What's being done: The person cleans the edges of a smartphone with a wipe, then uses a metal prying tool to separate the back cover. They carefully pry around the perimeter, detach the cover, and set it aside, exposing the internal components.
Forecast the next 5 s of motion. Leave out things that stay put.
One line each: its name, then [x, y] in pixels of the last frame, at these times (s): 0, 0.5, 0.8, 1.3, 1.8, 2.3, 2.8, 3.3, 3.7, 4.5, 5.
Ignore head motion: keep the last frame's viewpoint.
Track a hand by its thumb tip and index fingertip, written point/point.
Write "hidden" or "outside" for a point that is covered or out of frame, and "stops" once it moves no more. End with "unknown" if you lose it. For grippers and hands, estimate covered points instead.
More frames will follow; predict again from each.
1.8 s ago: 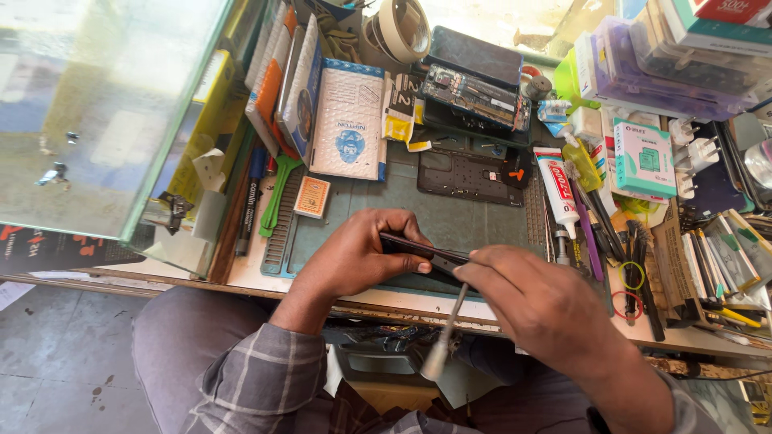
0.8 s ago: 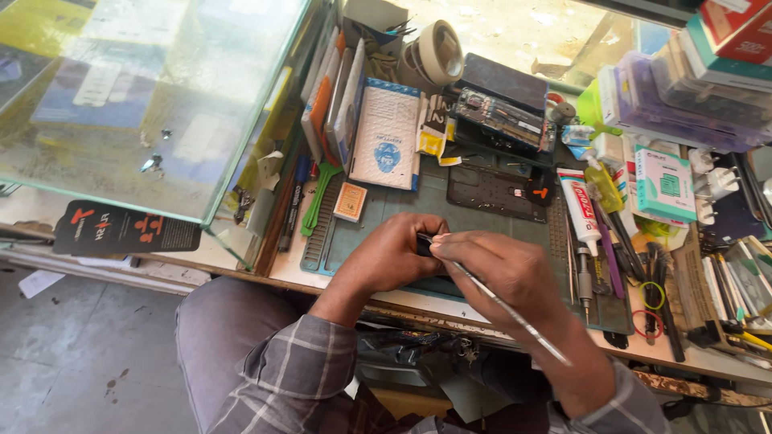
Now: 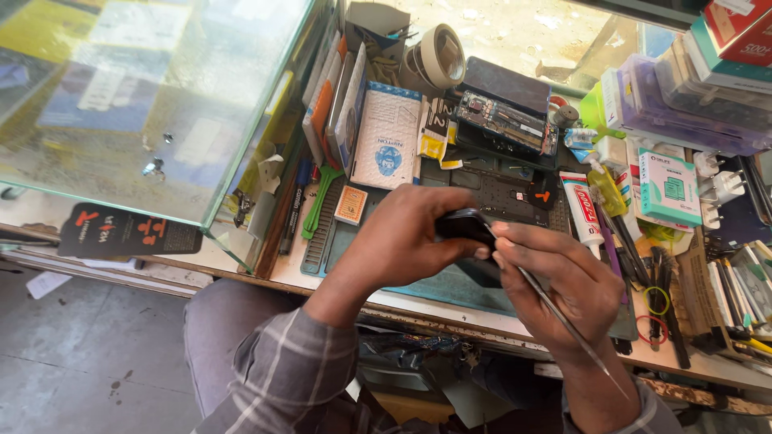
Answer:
black smartphone: [468, 231] [534, 245] [544, 255] [568, 269] [593, 269] [592, 273] [590, 278] [590, 278] [592, 281] [600, 301] [598, 296]
metal prying tool: [557, 311] [603, 339] [622, 347] [679, 378] [771, 366] outside [755, 410] [759, 420] [716, 412] [762, 413] [695, 398]
left hand: [481, 254]/[461, 227] [553, 263]/[545, 224] [563, 274]/[534, 247] [584, 287]/[556, 262] [638, 284]/[593, 192] [633, 298]/[587, 239] [620, 306]/[587, 249] [625, 311]/[583, 253] [619, 310]/[585, 256] [630, 329]/[604, 272] [632, 339]/[609, 268]
right hand: [499, 254]/[506, 244] [557, 270]/[569, 265] [567, 266]/[583, 268] [611, 285]/[612, 271] [643, 281]/[662, 269] [643, 302]/[655, 294] [634, 326]/[649, 315] [645, 326]/[668, 327] [636, 320]/[660, 324] [646, 312]/[674, 315] [631, 307]/[655, 303]

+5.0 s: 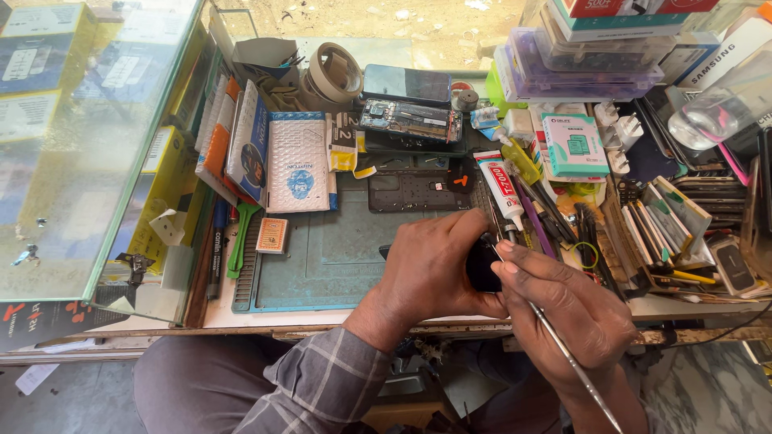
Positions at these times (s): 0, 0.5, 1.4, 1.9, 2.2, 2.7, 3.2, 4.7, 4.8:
black smartphone: [481, 266] [497, 272] [505, 275] [507, 285] [509, 284] [463, 261] [440, 262] [414, 258] [408, 258]
metal prying tool: [558, 341] [646, 281] [657, 269] [618, 350] [635, 323] [558, 301] [549, 307] [512, 313] [512, 312]
left hand: [519, 299]/[483, 238] [513, 292]/[493, 241] [519, 297]/[519, 232] [531, 312]/[492, 263] [520, 299]/[502, 256] [462, 290]/[471, 238] [435, 263]/[436, 244] [397, 267]/[394, 244] [401, 268]/[407, 242]
right hand: [500, 271]/[509, 263] [524, 259]/[533, 247] [539, 259]/[548, 249] [524, 277]/[542, 275] [538, 273]/[549, 261] [497, 262]/[505, 257] [484, 272]/[490, 269] [447, 276]/[452, 272] [445, 276]/[450, 272]

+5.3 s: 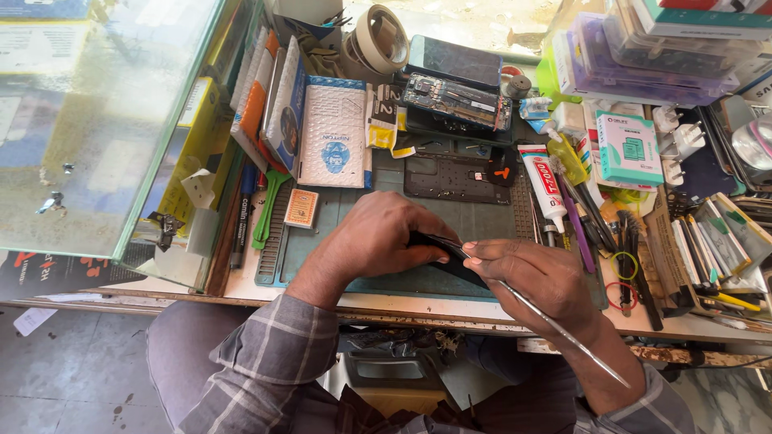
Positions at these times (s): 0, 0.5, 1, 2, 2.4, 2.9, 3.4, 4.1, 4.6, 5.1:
black smartphone: [449, 254] [431, 247] [425, 245] [427, 248] [427, 250] [424, 264] [428, 261] [419, 247] [406, 238] [399, 230]
metal prying tool: [545, 317] [525, 304] [518, 305] [521, 321] [533, 318] [516, 340] [516, 340] [513, 328] [493, 310] [471, 293]
left hand: [443, 260]/[450, 241] [436, 261]/[440, 235] [432, 256]/[428, 237] [431, 264]/[427, 246] [420, 262]/[429, 233] [407, 275]/[424, 253] [412, 273]/[428, 251] [419, 262]/[427, 243] [417, 259]/[421, 238] [413, 253]/[417, 231]
right hand: [474, 272]/[482, 268] [455, 262]/[462, 260] [445, 264]/[450, 259] [460, 284]/[465, 280] [465, 280]/[470, 276] [458, 311]/[462, 299] [462, 305]/[468, 299] [451, 283]/[454, 274] [428, 267]/[427, 259] [418, 254]/[411, 242]

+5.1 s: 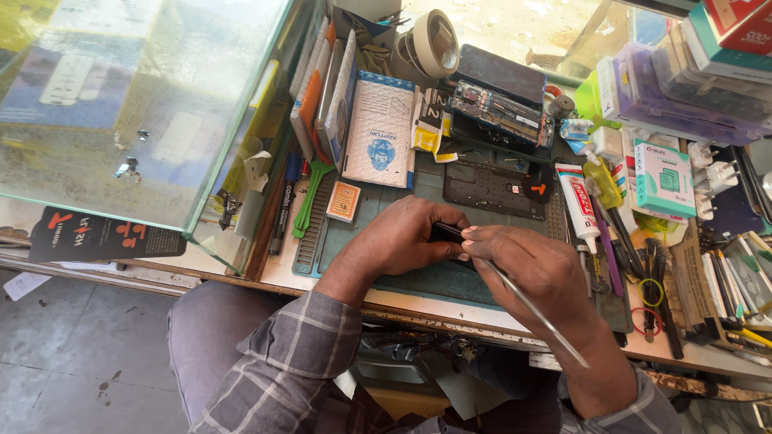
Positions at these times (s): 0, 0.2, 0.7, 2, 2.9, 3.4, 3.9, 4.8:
black smartphone: [450, 234] [445, 230] [440, 225] [517, 236] [449, 226] [426, 235] [423, 237] [433, 242]
metal prying tool: [528, 303] [481, 295] [434, 274] [661, 320] [573, 295] [507, 286] [498, 274] [510, 284]
left hand: [463, 258]/[468, 237] [460, 252]/[467, 231] [452, 248]/[458, 229] [531, 242]/[543, 201] [479, 241]/[477, 219] [450, 256]/[453, 241] [445, 261]/[447, 236] [450, 269]/[447, 244]
right hand: [473, 259]/[471, 247] [466, 251]/[466, 238] [458, 247]/[447, 230] [570, 241]/[589, 241] [496, 250]/[506, 233] [458, 263]/[455, 242] [446, 260]/[441, 241] [456, 270]/[455, 252]

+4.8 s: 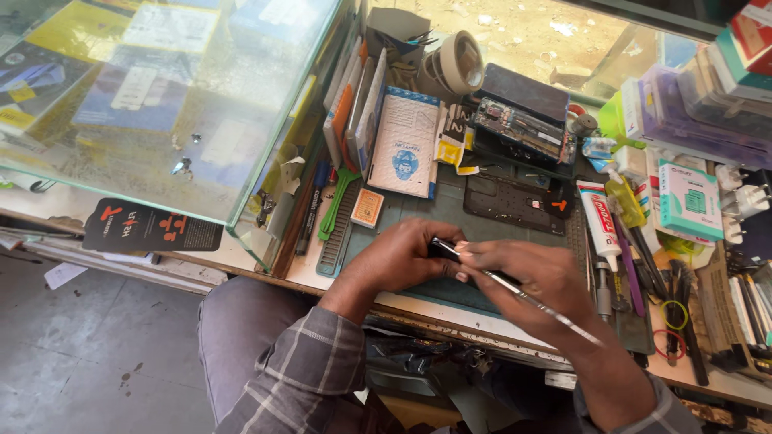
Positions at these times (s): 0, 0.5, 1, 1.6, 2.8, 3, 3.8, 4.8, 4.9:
black smartphone: [449, 252] [442, 255] [449, 271] [455, 260] [463, 260] [457, 259] [477, 262] [578, 260] [578, 262]
metal prying tool: [523, 295] [508, 319] [485, 355] [532, 314] [532, 299] [526, 303] [549, 271] [687, 363] [689, 367]
left hand: [465, 278]/[463, 254] [459, 281]/[466, 259] [453, 288]/[475, 271] [464, 282]/[468, 261] [462, 280]/[464, 257] [459, 276]/[465, 253] [474, 274]/[473, 240] [626, 281]/[578, 217] [620, 280]/[576, 225]
right hand: [471, 279]/[470, 261] [474, 287]/[468, 273] [464, 323]/[458, 305] [480, 288]/[481, 277] [478, 279]/[475, 263] [467, 280]/[467, 266] [488, 260]/[487, 247] [633, 310]/[651, 309] [628, 308]/[649, 310]

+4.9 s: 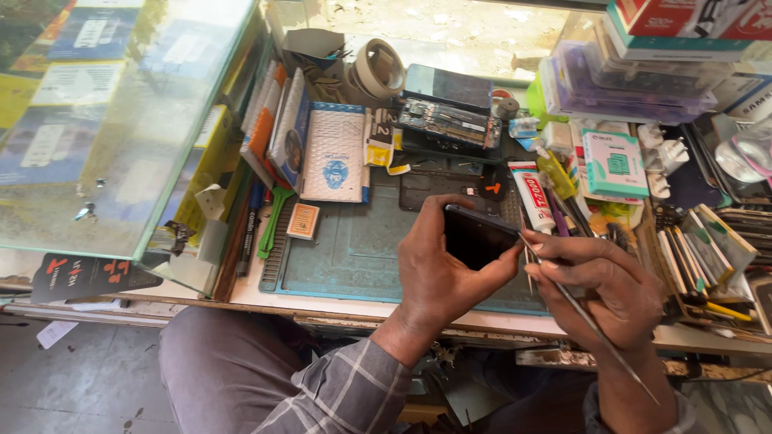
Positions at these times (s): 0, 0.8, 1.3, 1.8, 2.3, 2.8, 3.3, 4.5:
black smartphone: [479, 236] [488, 253] [481, 260] [475, 255] [483, 258] [483, 257] [484, 257] [470, 250]
metal prying tool: [585, 316] [604, 317] [573, 323] [581, 309] [610, 290] [610, 291] [612, 286] [532, 300]
left hand: [517, 246]/[471, 202] [528, 270]/[486, 222] [533, 276]/[485, 226] [522, 270]/[483, 222] [524, 273]/[488, 223] [525, 274]/[489, 223] [526, 275]/[489, 223] [525, 270]/[481, 206]
right hand: [529, 271]/[547, 269] [528, 276]/[538, 264] [504, 274]/[518, 267] [504, 270]/[514, 258] [512, 262]/[516, 246] [514, 260]/[519, 247] [514, 257]/[520, 245] [491, 267]/[490, 245]

